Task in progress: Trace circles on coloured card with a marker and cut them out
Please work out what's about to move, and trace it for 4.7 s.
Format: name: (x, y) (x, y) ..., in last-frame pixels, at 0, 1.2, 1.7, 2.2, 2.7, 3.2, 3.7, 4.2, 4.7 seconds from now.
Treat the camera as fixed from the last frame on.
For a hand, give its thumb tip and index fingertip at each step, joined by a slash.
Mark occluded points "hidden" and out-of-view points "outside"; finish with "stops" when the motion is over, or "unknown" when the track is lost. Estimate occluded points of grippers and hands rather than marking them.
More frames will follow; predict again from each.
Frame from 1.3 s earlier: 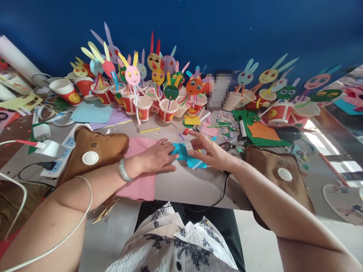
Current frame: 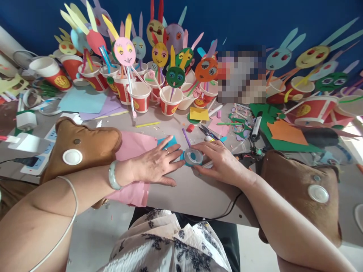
clear round plastic lid: (193, 156) (192, 159) (196, 156) (210, 142) (201, 151) (199, 163) (209, 152) (196, 160) (189, 169)
blue card square: (167, 143) (167, 143) (167, 143) (167, 143) (167, 143) (174, 147) (190, 169) (190, 174) (186, 174)
blue card piece with a notched edge: (189, 159) (189, 159) (189, 159) (189, 159) (189, 159) (194, 149) (188, 154) stops
left hand: (176, 184)/(185, 163) (176, 183)/(180, 163) (176, 182)/(178, 163) (175, 183)/(179, 165) (176, 184)/(183, 163) (178, 168)/(169, 156) (177, 194)/(183, 172) (174, 199)/(180, 177) (177, 195)/(167, 179)
right hand: (195, 163)/(190, 149) (195, 166)/(189, 150) (198, 163)/(195, 149) (206, 152)/(210, 137) (198, 162)/(200, 144) (198, 171)/(197, 154) (206, 161)/(208, 145) (196, 168)/(195, 151) (194, 177)/(183, 163)

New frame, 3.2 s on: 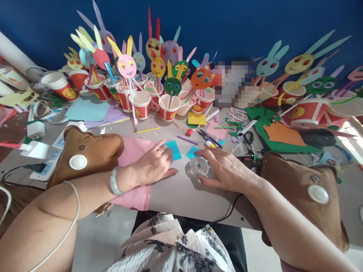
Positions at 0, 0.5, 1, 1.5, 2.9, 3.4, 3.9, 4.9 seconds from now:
clear round plastic lid: (199, 166) (207, 155) (195, 163) (189, 173) (186, 178) stops
blue card square: (173, 150) (189, 171) (189, 176) (185, 176) stops
blue card piece with a notched edge: (193, 153) (186, 156) stops
left hand: (178, 171)/(169, 160) (178, 198)/(183, 175) (175, 202)/(181, 181) (178, 198)/(168, 183) (175, 179)/(175, 175) stops
right hand: (197, 174)/(196, 157) (204, 164)/(206, 148) (195, 171)/(194, 154) (194, 180)/(183, 166) (193, 183)/(181, 168) (193, 182)/(181, 166) stops

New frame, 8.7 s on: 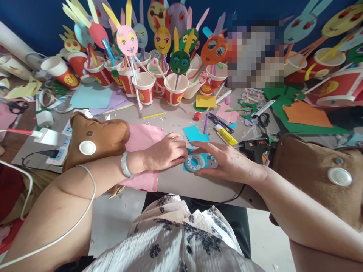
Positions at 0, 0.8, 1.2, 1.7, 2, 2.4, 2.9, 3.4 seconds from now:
blue card piece with a notched edge: (196, 134) (197, 131) (228, 124) (228, 124) (226, 125) (226, 122) (237, 115) (237, 117)
left hand: (189, 159)/(184, 159) (185, 165)/(191, 169) (183, 167)/(187, 169) (183, 169)/(186, 168) stops
right hand: (197, 169)/(189, 143) (197, 169)/(190, 143) (198, 170)/(190, 144) (204, 155)/(202, 143) (219, 128)/(224, 123) (230, 127)/(232, 130) (234, 121)/(237, 120) (225, 128)/(231, 130)

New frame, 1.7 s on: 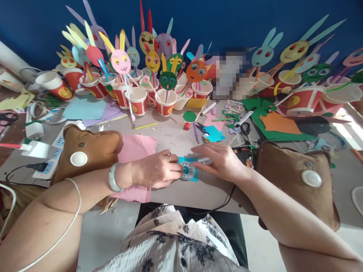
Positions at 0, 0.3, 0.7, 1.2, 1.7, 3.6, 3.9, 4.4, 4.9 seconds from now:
blue card piece with a notched edge: (214, 134) (212, 134) (213, 131) (221, 125) stops
white marker pen: (245, 119) (245, 119) (245, 119) (245, 119) (245, 119) (238, 91) (243, 91) (238, 95) (238, 103)
right hand: (193, 162)/(191, 151) (206, 137)/(211, 132) (216, 135)/(218, 138) (219, 130)/(222, 130) (212, 136)/(218, 139) (228, 106)/(226, 103) (232, 102)/(233, 102) (229, 103)/(228, 105) (232, 110)/(228, 112)

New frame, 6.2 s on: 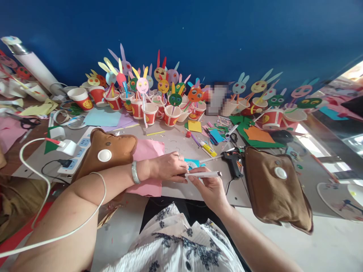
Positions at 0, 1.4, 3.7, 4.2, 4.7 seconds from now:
white marker pen: (204, 175) (210, 178) (245, 175) (213, 152) (219, 159)
left hand: (188, 183)/(188, 175) (189, 180)/(183, 175) (194, 168)/(183, 170) (188, 165)/(184, 163) (180, 175)/(189, 174)
right hand: (189, 175)/(188, 174) (196, 177)/(193, 176) (228, 166)/(223, 163) (199, 154)/(197, 152) (210, 157)/(206, 151)

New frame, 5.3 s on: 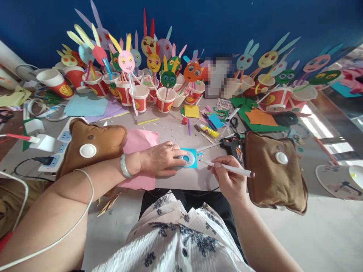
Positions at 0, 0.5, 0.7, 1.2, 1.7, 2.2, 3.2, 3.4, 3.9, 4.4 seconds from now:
white marker pen: (230, 168) (222, 177) (210, 185) (188, 185) (185, 181) (188, 184) (189, 183) (188, 181) (196, 188) (205, 182)
left hand: (176, 172)/(186, 165) (176, 170)/(186, 165) (173, 167)/(185, 165) (173, 164)/(185, 165) stops
right hand: (215, 160)/(212, 163) (207, 172)/(205, 172) (197, 179)/(196, 178) (187, 180)/(178, 176) (185, 179)/(176, 171) (188, 181)/(179, 177) (190, 180)/(179, 174) (189, 179)/(179, 174) (194, 182)/(186, 182) (197, 177)/(195, 176)

